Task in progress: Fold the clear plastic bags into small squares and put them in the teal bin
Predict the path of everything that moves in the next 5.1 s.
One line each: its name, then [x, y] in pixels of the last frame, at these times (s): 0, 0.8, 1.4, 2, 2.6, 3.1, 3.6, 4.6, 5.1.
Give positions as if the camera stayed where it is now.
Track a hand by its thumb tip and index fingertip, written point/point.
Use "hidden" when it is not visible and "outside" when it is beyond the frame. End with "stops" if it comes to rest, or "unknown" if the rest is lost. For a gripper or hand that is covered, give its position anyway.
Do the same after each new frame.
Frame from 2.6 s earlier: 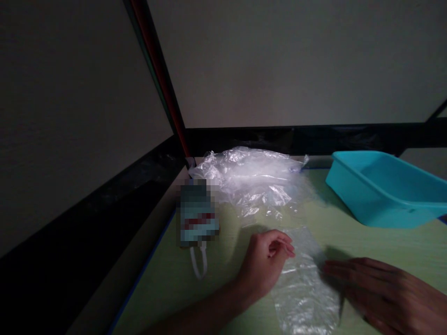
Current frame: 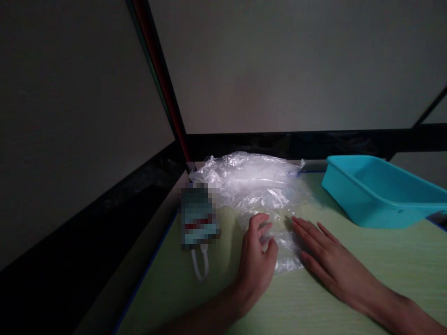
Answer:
clear plastic bag: [285, 251] [292, 251] [291, 251] [292, 244] [295, 250] [298, 256] [296, 267] [284, 251] [286, 253]
left hand: [271, 242]/[269, 219] [311, 288]/[299, 242] [310, 290]/[288, 240] [301, 288]/[301, 250] [288, 284]/[298, 252] [278, 277]/[296, 246] [259, 250]/[276, 222] outside/[332, 280] outside/[339, 294]
right hand: [301, 256]/[289, 225] [298, 258]/[289, 227] [298, 258]/[290, 226] [303, 247]/[290, 231] [305, 244]/[294, 228] [312, 241]/[299, 229] [314, 252]/[298, 245] [320, 244]/[306, 237] [320, 242]/[306, 237]

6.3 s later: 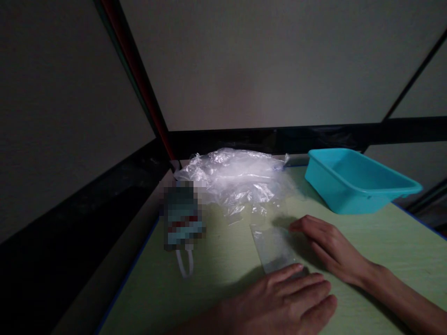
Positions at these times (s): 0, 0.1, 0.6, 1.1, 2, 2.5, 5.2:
clear plastic bag: [277, 252] [275, 253] [273, 253] [275, 248] [272, 238] [272, 269] [277, 258]
left hand: [326, 333]/[332, 304] [326, 330]/[329, 300] [323, 322]/[327, 299] [310, 315]/[309, 302] [317, 311]/[315, 300] [319, 324]/[327, 302] outside/[336, 303]
right hand: [307, 239]/[291, 238] [308, 253]/[286, 248] [305, 264]/[279, 254] [297, 311]/[261, 297] [286, 315]/[250, 274] [274, 287]/[242, 256] unknown

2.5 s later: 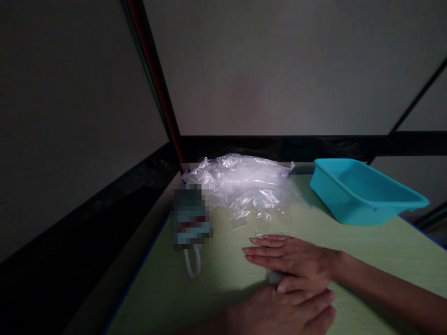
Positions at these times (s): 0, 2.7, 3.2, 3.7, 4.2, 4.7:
clear plastic bag: [277, 275] [281, 265] [279, 256] stops
left hand: [323, 334]/[331, 312] outside/[340, 313] [311, 316]/[318, 292] [316, 329]/[329, 302] stops

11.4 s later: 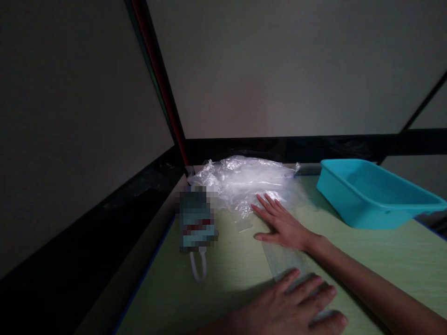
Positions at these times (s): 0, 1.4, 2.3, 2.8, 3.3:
right hand: [256, 240]/[251, 206] [256, 232]/[254, 197] [267, 209]/[265, 188] [283, 196]/[279, 184] [295, 205]/[286, 186]

